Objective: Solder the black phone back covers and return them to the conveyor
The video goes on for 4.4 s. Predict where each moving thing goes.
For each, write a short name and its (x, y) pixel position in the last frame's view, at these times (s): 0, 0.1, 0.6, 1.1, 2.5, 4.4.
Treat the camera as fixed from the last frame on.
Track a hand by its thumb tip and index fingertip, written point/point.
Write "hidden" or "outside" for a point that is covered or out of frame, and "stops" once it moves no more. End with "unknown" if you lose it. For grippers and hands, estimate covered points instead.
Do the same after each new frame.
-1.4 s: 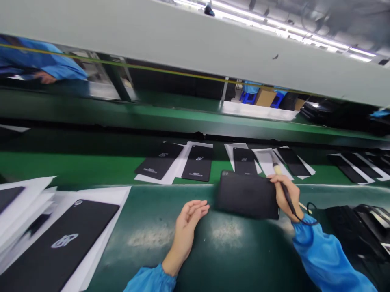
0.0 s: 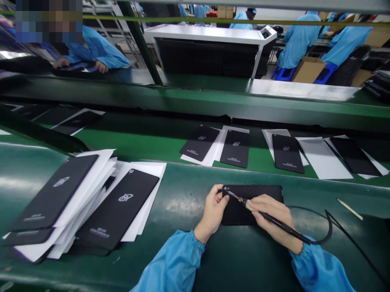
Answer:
corded soldering iron: (261, 213) (261, 213) (261, 206) (261, 203) (265, 213) outside
black phone back cover: (252, 204) (252, 204) (252, 205) (253, 206) (253, 205) outside
right hand: (237, 214)/(230, 209) (237, 213)/(230, 209) (239, 209)/(231, 204) (238, 205)/(230, 202) (241, 210)/(238, 205) (321, 159)/(328, 155)

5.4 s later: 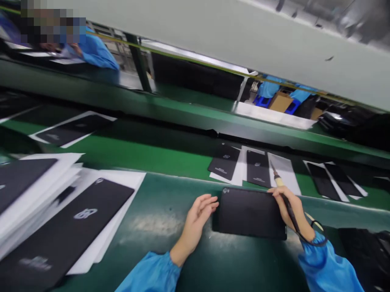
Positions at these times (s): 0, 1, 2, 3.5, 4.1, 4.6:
corded soldering iron: (283, 191) (241, 225) (241, 216) (244, 226) (241, 229) (274, 204)
black phone back cover: (250, 213) (231, 215) (233, 214) (236, 213) (237, 213) (259, 208)
left hand: (195, 206)/(194, 199) (200, 212)/(194, 207) (201, 212)/(195, 208) (201, 212)/(195, 209) (201, 212)/(195, 208) (203, 207)/(200, 202)
right hand: (258, 194)/(256, 198) (221, 228)/(215, 223) (223, 219)/(216, 215) (223, 225)/(220, 220) (221, 231)/(219, 226) (249, 198)/(245, 200)

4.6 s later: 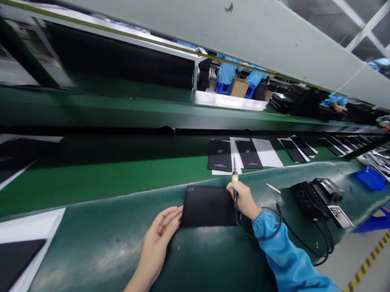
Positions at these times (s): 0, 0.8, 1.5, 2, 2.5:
corded soldering iron: (235, 185) (252, 161) (257, 158) (258, 161) (273, 152)
black phone back cover: (209, 206) (279, 153) stops
right hand: (213, 188)/(210, 191) (225, 166)/(231, 163) (229, 164)/(236, 161) (234, 165)/(239, 161) (251, 155)/(247, 152)

